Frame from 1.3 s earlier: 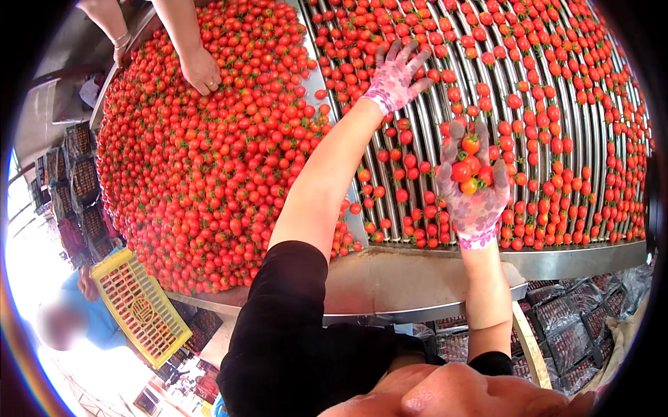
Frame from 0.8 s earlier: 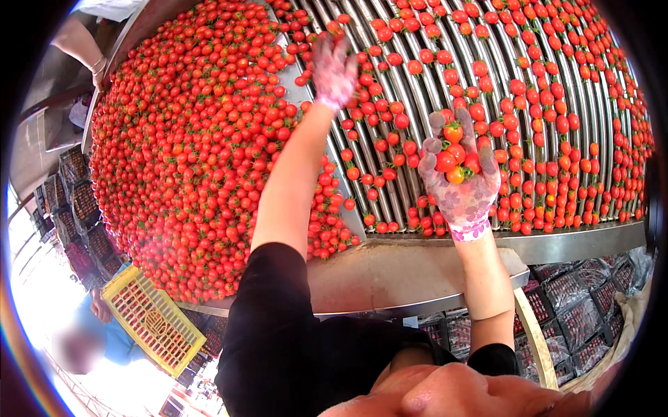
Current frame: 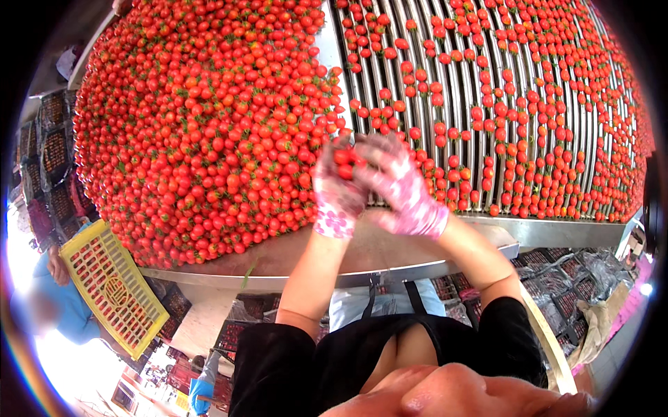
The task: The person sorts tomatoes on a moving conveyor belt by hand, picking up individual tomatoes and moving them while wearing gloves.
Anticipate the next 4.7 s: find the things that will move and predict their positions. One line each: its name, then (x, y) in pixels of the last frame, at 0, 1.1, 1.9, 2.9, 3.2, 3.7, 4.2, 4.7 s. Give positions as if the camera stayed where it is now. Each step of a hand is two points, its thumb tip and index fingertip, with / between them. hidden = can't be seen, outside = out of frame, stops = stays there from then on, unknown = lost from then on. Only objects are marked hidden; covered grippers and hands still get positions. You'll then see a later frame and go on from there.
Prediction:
handful of cherry tomatoes: (348, 161) (224, 171) (227, 165) (229, 161) (233, 161) (237, 161) (247, 152) (243, 154)
left hand: (324, 141)/(344, 136) (198, 171)/(206, 158) (201, 167)/(208, 150) (206, 162)/(213, 145) (207, 160)/(216, 146) (211, 158)/(221, 143) (218, 154)/(239, 126) (214, 158)/(221, 137)
right hand: (367, 198)/(359, 157) (323, 178)/(308, 169) (352, 78)/(350, 47) (372, 141)/(357, 125) (409, 94)/(404, 80) (364, 104)/(359, 98) (254, 158)/(240, 128) (359, 82)/(351, 64)

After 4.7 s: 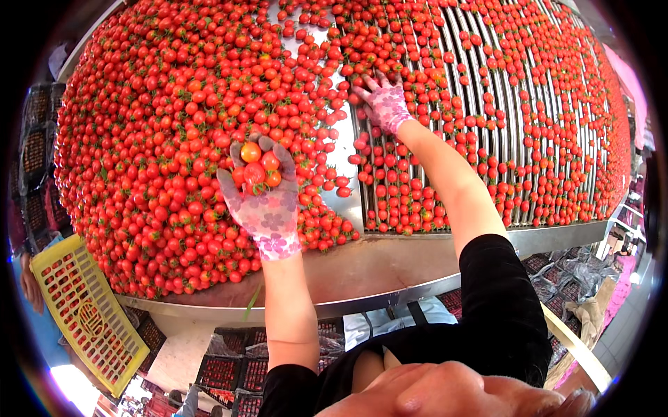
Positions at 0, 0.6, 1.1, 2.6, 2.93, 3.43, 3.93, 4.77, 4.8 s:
handful of cherry tomatoes: (257, 170) (257, 169) (259, 168) (271, 168) (274, 165) (273, 163) (282, 165) (405, 224) (412, 235)
left hand: (220, 172)/(233, 146) (222, 171)/(235, 146) (224, 172)/(239, 148) (234, 168)/(250, 148) (239, 164)/(256, 144) (235, 163)/(254, 145) (249, 159)/(270, 141) (431, 282)/(425, 207) (429, 288)/(424, 214)
right hand: (366, 105)/(359, 86) (461, 94)/(466, 76) (401, 159)/(398, 134) (440, 132)/(442, 109) (402, 182)/(403, 158) (373, 137)/(371, 133) (363, 134)/(349, 126) (428, 215)/(411, 194) (435, 223)/(421, 204)

